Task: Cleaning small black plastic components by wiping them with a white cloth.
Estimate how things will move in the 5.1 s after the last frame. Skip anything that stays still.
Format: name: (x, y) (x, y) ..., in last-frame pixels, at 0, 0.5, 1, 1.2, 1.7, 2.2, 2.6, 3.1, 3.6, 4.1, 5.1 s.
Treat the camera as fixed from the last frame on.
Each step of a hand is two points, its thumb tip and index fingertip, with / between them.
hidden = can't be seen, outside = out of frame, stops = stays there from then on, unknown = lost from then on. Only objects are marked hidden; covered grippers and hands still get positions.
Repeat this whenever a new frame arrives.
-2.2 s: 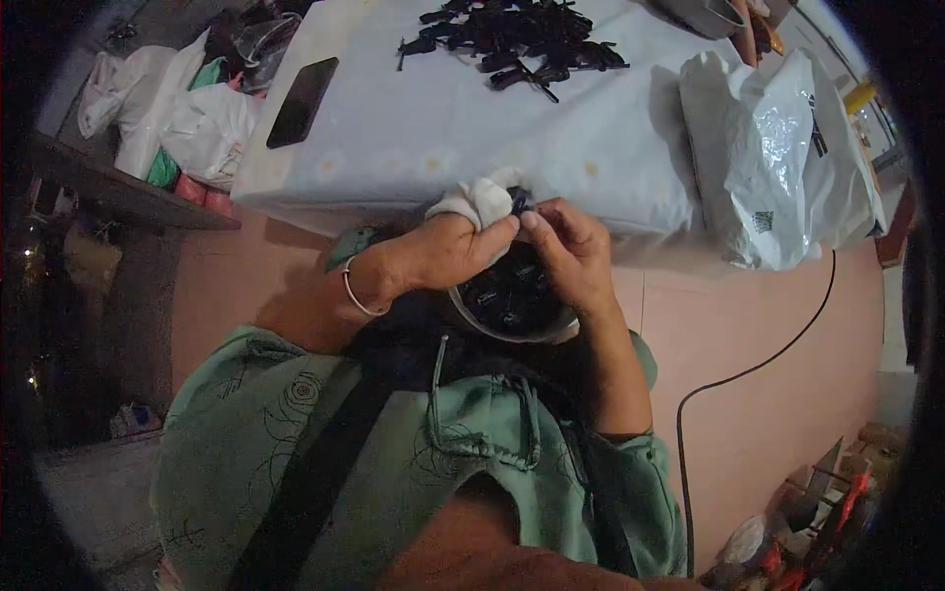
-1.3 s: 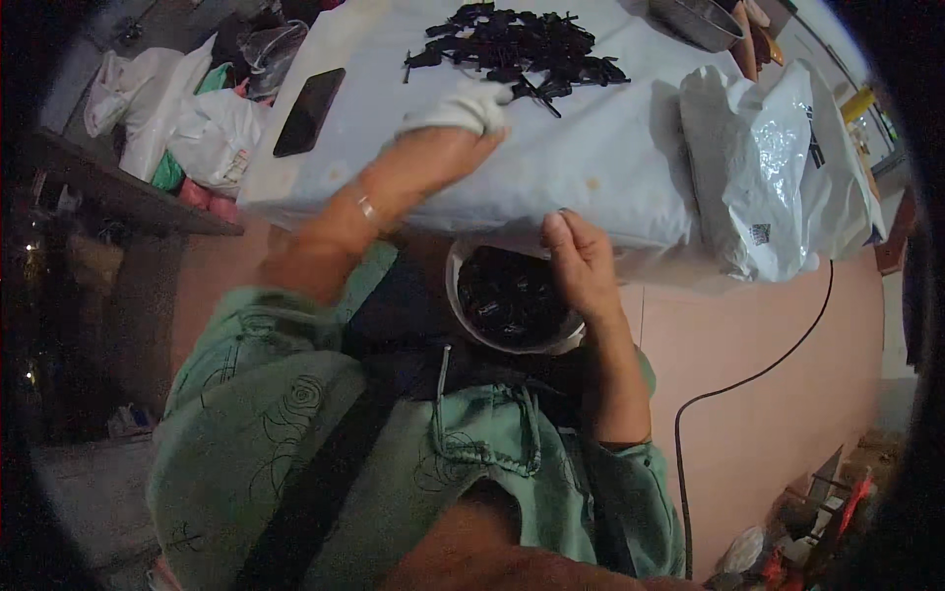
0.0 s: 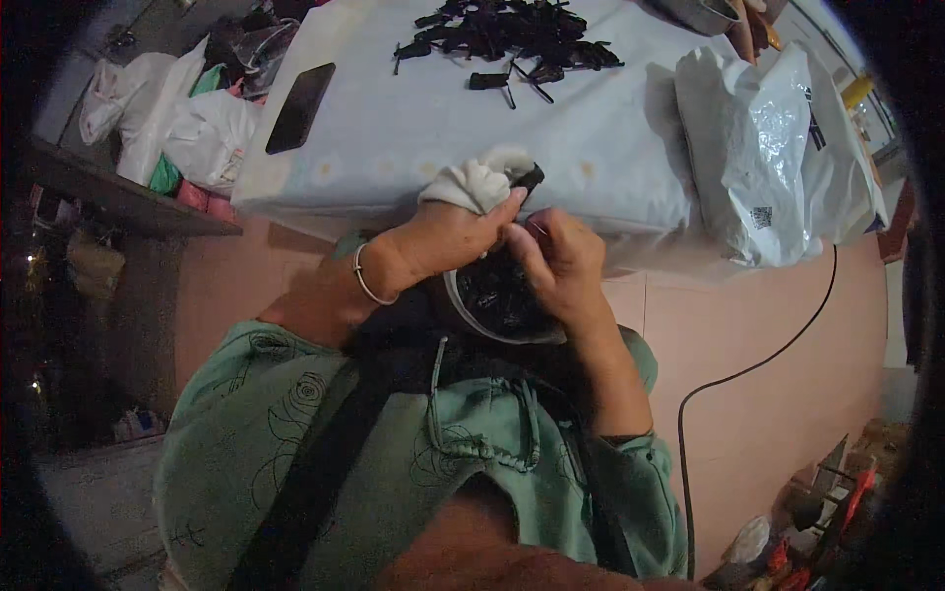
white cloth: (472, 182) (471, 193) (470, 209) (462, 173) (475, 202) (481, 211) (449, 127) (475, 150) (453, 166) (467, 186) (465, 200)
small black plastic component: (527, 180) (521, 199) (522, 204) (496, 176) (515, 205) (524, 203) hidden hidden hidden hidden hidden
small black plastic component: (490, 81) (490, 81) (490, 81) (490, 81) (490, 81) (490, 81) (490, 81) (530, 153) (516, 176) (514, 191) (518, 208)
left hand: (520, 198)/(521, 171) (516, 220)/(524, 198) (515, 223)/(521, 199) (506, 192)/(507, 167) (510, 225)/(521, 215) (521, 231)/(522, 217) (493, 151)/(494, 115) (513, 157)/(517, 146) (517, 189)/(507, 156) (525, 199)/(524, 182) (512, 227)/(518, 196)
right hand: (515, 228)/(531, 234) (535, 206)/(537, 225) (526, 212)/(515, 228) (522, 216)/(517, 219) (519, 219)/(528, 216) (521, 215)/(524, 229) (540, 209)/(542, 233) (540, 198)/(554, 201) (533, 206)/(537, 230) (504, 234)/(544, 242) (532, 211)/(538, 229)

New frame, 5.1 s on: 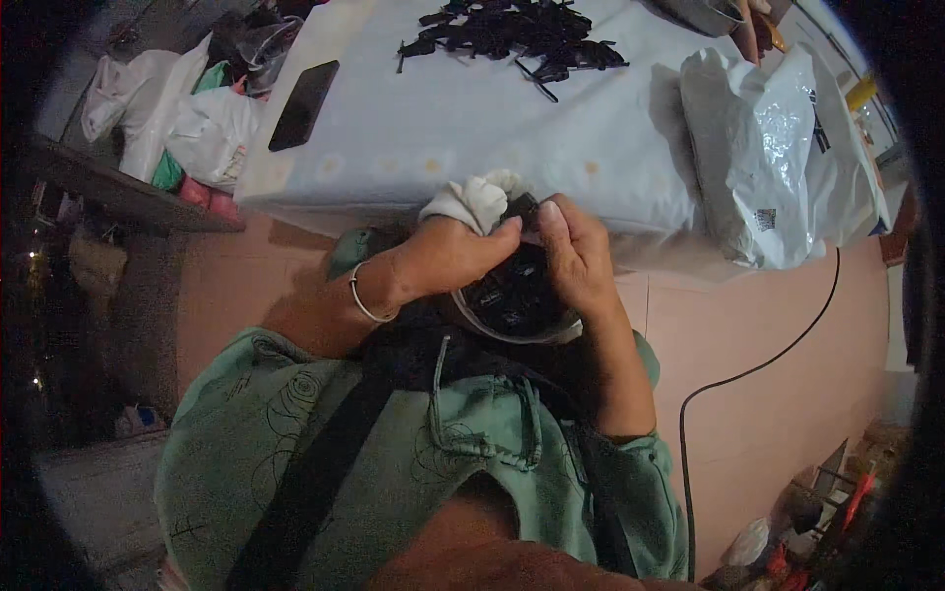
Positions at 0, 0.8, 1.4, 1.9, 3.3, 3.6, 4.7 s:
white cloth: (470, 199) (456, 172) (476, 196) (485, 215) (489, 204) (483, 184) (487, 210)
small black plastic component: (523, 208) (494, 169) (512, 198) (522, 210) hidden hidden hidden
small black plastic component: (551, 72) (551, 72) (551, 72) (551, 72) (538, 204) (537, 192) (535, 201)
left hand: (516, 226)/(523, 195) (505, 189)/(504, 167) (512, 216)/(516, 212) (525, 242)/(531, 224) (524, 188)/(539, 192) (527, 201)/(535, 184) (526, 226)/(530, 210)
right hand: (537, 211)/(543, 229) (522, 222)/(523, 217) (526, 214)/(532, 228) (528, 217)/(524, 238) (552, 202)/(549, 187) (530, 223)/(549, 212) (536, 208)/(524, 224)

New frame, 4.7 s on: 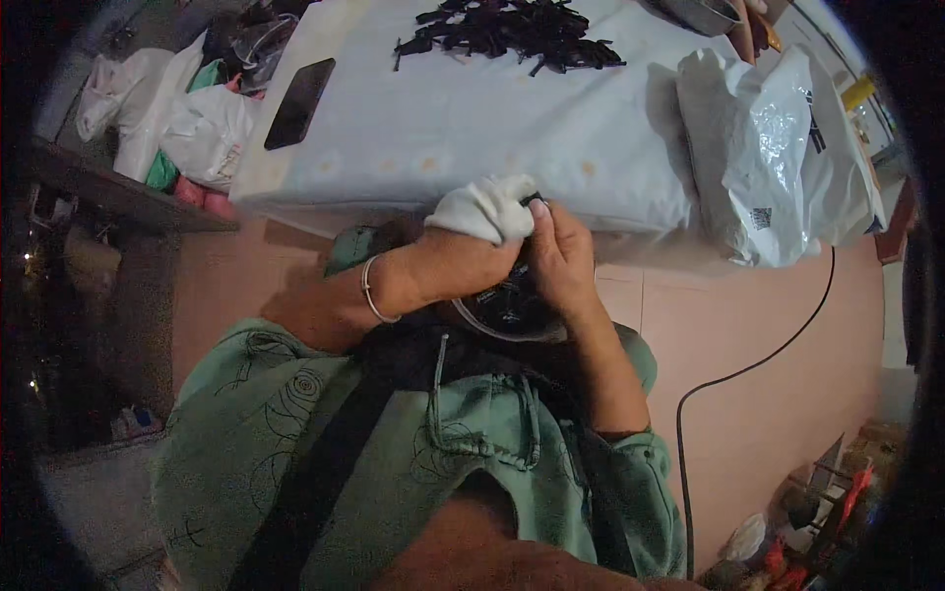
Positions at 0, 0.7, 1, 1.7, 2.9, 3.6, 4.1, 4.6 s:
white cloth: (483, 208) (391, 248) (352, 296) (320, 312) (415, 237) (439, 187) (442, 152) (469, 180)
small black plastic component: (530, 199) (394, 275) (361, 320) (307, 356) (439, 220) (483, 162) (481, 138) (507, 172)
left hand: (522, 224)/(525, 208) (421, 267)/(431, 245) (383, 305)/(390, 277) (356, 335)/(353, 300) (452, 236)/(456, 207) (487, 187)/(492, 169) (486, 160)/(491, 138) (500, 199)/(514, 172)
right hand: (531, 206)/(519, 222) (477, 257)/(480, 253) (432, 300)/(442, 294) (376, 333)/(388, 342) (456, 219)/(452, 244) (491, 182)/(478, 207) (509, 200)/(508, 198) (513, 197)/(512, 210)

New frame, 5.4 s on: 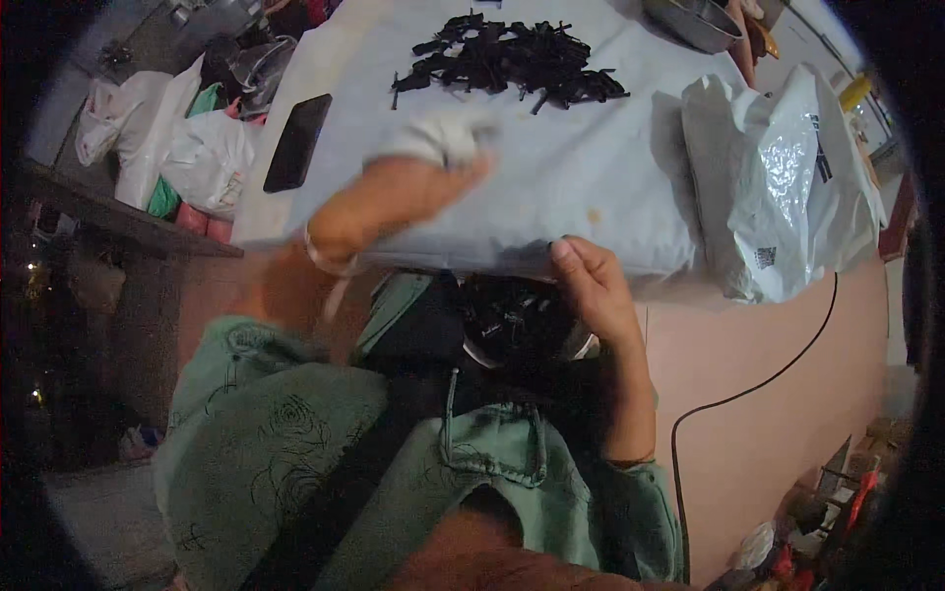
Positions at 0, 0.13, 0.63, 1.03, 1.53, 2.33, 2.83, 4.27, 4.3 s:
white cloth: (440, 139) (418, 46) (475, 127) (431, 138) (464, 125) (476, 187) (469, 176) (467, 210) (470, 218)
small black plastic component: hidden hidden hidden hidden hidden (515, 204) (513, 190) (507, 214) (512, 223)
pile of black plastic components: (511, 64) (511, 64) (541, 88) (549, 90) stops
left hand: (483, 156)/(483, 121) (471, 52)/(459, 26) (528, 137)/(526, 113) (484, 139)/(493, 126) (506, 153)/(509, 137) (523, 215)/(531, 185) (519, 202)/(520, 176) (497, 224)/(515, 189) (501, 232)/(520, 197)
right hand: (546, 247)/(555, 278) (526, 253)/(542, 282) (521, 248)/(533, 269) (561, 204)/(572, 200) (537, 211)/(549, 207) (533, 202)/(540, 216) (550, 197)/(543, 216) (524, 238)/(529, 228) (523, 239)/(529, 229)

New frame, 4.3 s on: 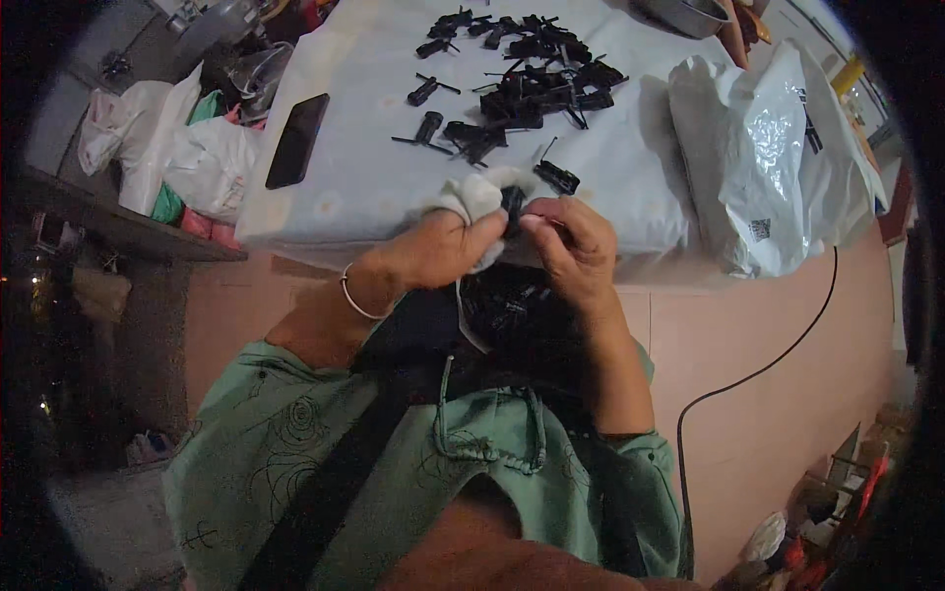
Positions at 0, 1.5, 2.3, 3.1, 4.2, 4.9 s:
white cloth: (472, 199) (515, 159) (488, 185) (462, 168) (469, 224) (467, 161)
small black plastic component: (555, 176) (567, 183) (535, 197) (494, 162) (506, 215) hidden
left hand: (502, 212)/(520, 180) (545, 175)/(566, 167) (537, 212)/(542, 185) (498, 183)/(500, 153) (509, 242)/(512, 222) (503, 180)/(505, 160)
right hand: (523, 219)/(529, 209) (602, 184)/(591, 203) (548, 200)/(548, 220) (528, 222)/(525, 217) (504, 227)/(502, 252) (518, 218)/(530, 226)

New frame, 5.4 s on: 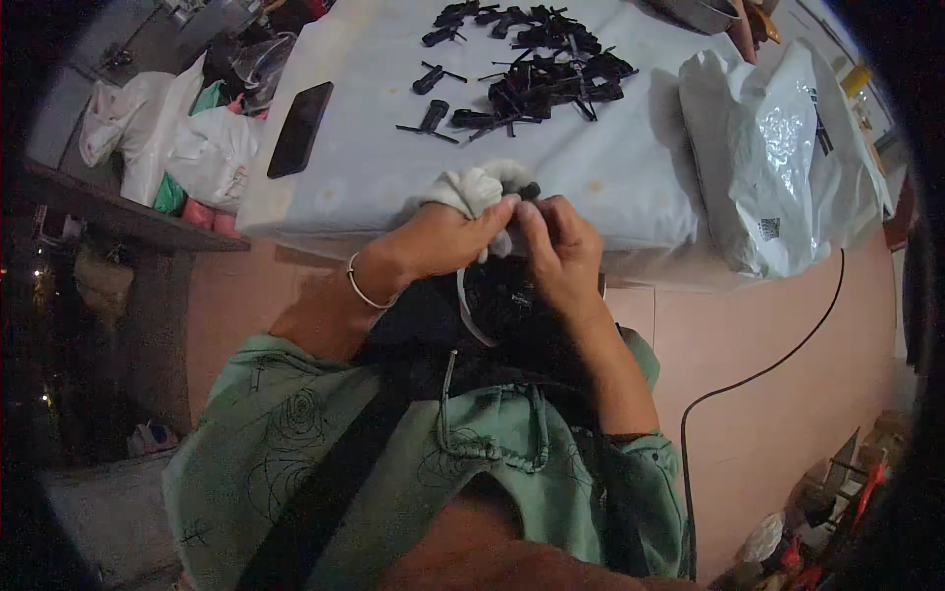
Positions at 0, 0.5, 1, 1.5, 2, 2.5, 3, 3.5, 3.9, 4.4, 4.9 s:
white cloth: (472, 189) (475, 207) (460, 167) (476, 195) (470, 204) (460, 133) (454, 185) (459, 179) (475, 180) (484, 189) (481, 206)
small black plastic component: (527, 192) (529, 200) (493, 162) (519, 199) (522, 248) hidden hidden hidden hidden hidden hidden
small black plastic component: hidden hidden hidden hidden hidden (517, 135) (545, 160) (521, 185) (540, 193) stops
left hand: (512, 208)/(517, 191) (522, 218)/(528, 194) (500, 181)/(502, 148) (512, 217)/(519, 190) (512, 207)/(514, 189) (500, 139)/(508, 126) (497, 186)/(515, 181) (512, 194)/(509, 175) (524, 203)/(531, 173) (531, 198)/(540, 171) (521, 216)/(536, 183)
right hand: (523, 211)/(530, 221) (530, 206)/(524, 228) (524, 218)/(522, 217) (525, 213)/(527, 230) (555, 202)/(557, 236) (548, 196)/(550, 223) (564, 185)/(561, 178) (530, 235)/(526, 219) (544, 199)/(553, 200) (537, 198)/(529, 215) (531, 198)/(515, 218)

